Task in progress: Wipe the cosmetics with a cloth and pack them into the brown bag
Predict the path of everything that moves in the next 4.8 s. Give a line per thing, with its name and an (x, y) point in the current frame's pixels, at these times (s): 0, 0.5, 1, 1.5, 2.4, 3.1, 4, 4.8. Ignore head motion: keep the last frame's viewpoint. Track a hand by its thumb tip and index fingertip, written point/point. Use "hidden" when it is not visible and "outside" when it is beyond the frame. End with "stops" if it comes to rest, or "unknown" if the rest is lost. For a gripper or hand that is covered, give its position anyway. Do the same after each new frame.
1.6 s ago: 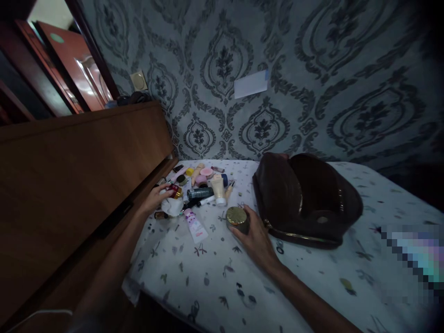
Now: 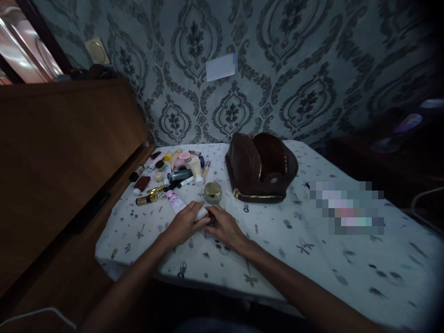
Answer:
white wiping cloth: (202, 214) (193, 217) (193, 218) (195, 219) (195, 217) (204, 220) (200, 217) (195, 220)
left hand: (207, 219)/(209, 204) (205, 222)/(197, 218) (204, 226)/(200, 208) (206, 228)/(202, 208) (209, 228)/(206, 210) (196, 225)/(213, 214) (208, 227)/(206, 207) (199, 220)/(199, 209)

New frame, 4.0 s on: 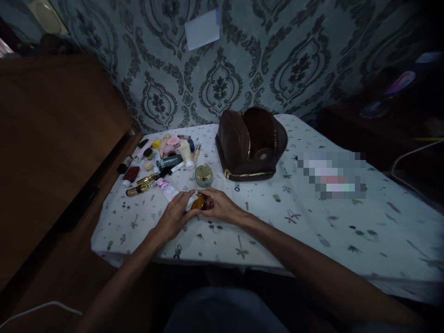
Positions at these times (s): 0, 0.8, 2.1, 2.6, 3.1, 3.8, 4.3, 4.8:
red jar with amber-gold lid: (201, 202) (201, 202) (194, 203) (197, 197) (199, 195) (199, 191) (204, 199) (214, 186)
white wiping cloth: (191, 202) (186, 205) (182, 204) (189, 212) (181, 201) (188, 206) (190, 211) (200, 191)
left hand: (199, 210)/(196, 191) (190, 204)/(189, 194) (198, 212)/(195, 193) (199, 205)/(197, 199) (187, 207)/(188, 197) (193, 208)/(197, 197) (199, 192)/(200, 185) (213, 175)/(209, 174)
right hand: (197, 214)/(193, 195) (197, 215)/(191, 195) (198, 217)/(195, 195) (198, 207)/(197, 193) (203, 202)/(197, 192) (199, 203)/(204, 184) (198, 212)/(196, 187) (207, 196)/(208, 174)

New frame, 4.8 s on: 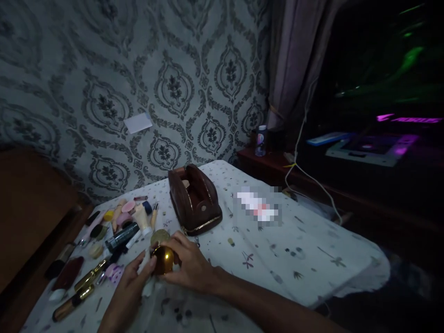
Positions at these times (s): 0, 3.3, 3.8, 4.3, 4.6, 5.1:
white wiping cloth: (147, 274) (161, 275) (156, 269) (148, 269) (125, 269) hidden
left hand: (156, 250)/(159, 244) (161, 272)/(166, 255) (159, 270)/(160, 255) (148, 270)/(153, 258) (126, 270)/(135, 259) (80, 231)/(86, 225)

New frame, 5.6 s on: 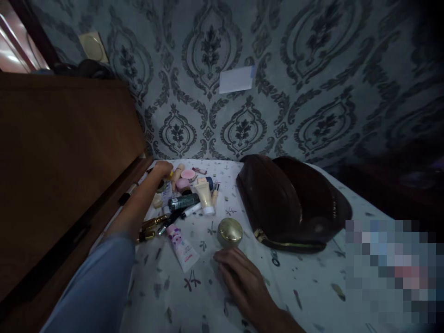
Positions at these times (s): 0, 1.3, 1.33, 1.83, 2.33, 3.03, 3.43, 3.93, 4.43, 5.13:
white wiping cloth: hidden hidden hidden hidden (214, 297) (241, 281) (212, 284) (230, 305) (209, 299) (227, 301)
round pink jar: (182, 183) (182, 183) (182, 183) (175, 178) (226, 258) (221, 269) (219, 275) (229, 275) (221, 277) (233, 272)
small jar with yellow lid: (171, 173) (197, 241) stops
left hand: (174, 173)/(172, 169) (187, 191)/(192, 181) (186, 191)/(191, 181) (184, 188)/(181, 176) (237, 298)/(231, 253) (239, 296)/(243, 269) (219, 276)/(216, 265) (226, 324)/(244, 305) (208, 309)/(216, 282) outside/(232, 293)
right hand: (225, 266)/(214, 262) (225, 277)/(216, 275) (225, 278)/(216, 276) (223, 278)/(215, 274) (228, 295)/(232, 250) (227, 297)/(221, 280) (217, 309)/(223, 281) (222, 301)/(224, 284) (221, 311)/(215, 267) (229, 302)/(224, 263)

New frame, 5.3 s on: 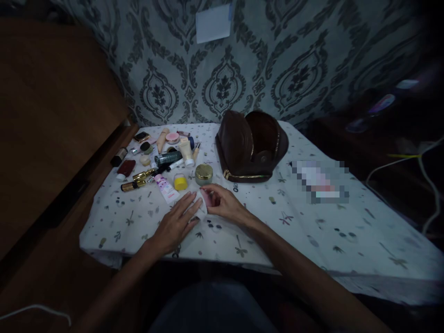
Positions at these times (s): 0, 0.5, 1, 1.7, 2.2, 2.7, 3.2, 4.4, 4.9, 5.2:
white wiping cloth: (200, 204) (195, 198) (187, 200) (196, 194) (203, 196) (190, 201) (195, 195) (252, 180) stops
round pink jar: (207, 198) (203, 202) (199, 197) (208, 188) (212, 184) (205, 200) (208, 202) hidden hidden hidden
left hand: (196, 220)/(203, 200) (208, 213)/(205, 188) (203, 209)/(199, 193) (198, 205)/(199, 183) (197, 208)/(207, 194) (188, 199)/(195, 191) (191, 196)/(196, 189) (255, 180)/(261, 162) stops
right hand: (202, 208)/(199, 191) (205, 212)/(201, 191) (199, 211)/(202, 192) (202, 202)/(208, 183) (211, 195)/(209, 180) (213, 207)/(199, 191) (218, 202)/(211, 191) unknown

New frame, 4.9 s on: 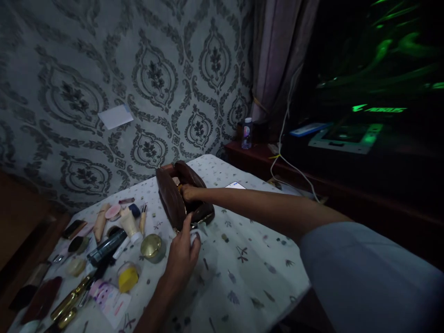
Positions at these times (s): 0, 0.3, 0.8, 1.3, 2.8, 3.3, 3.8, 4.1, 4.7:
white wiping cloth: (194, 237) (195, 239) (194, 240) (75, 272) (142, 316) (137, 308) (130, 331) outside (133, 302)
small jar with yellow lid: (128, 277) (128, 277) (128, 277) (128, 277) (152, 284) (146, 286) (144, 289) (145, 290) (155, 291)
left hand: (195, 236)/(191, 213) (196, 237)/(190, 212) (195, 239)/(184, 210) (69, 280)/(76, 265) (137, 291)/(146, 268) (141, 292)/(141, 271) unknown

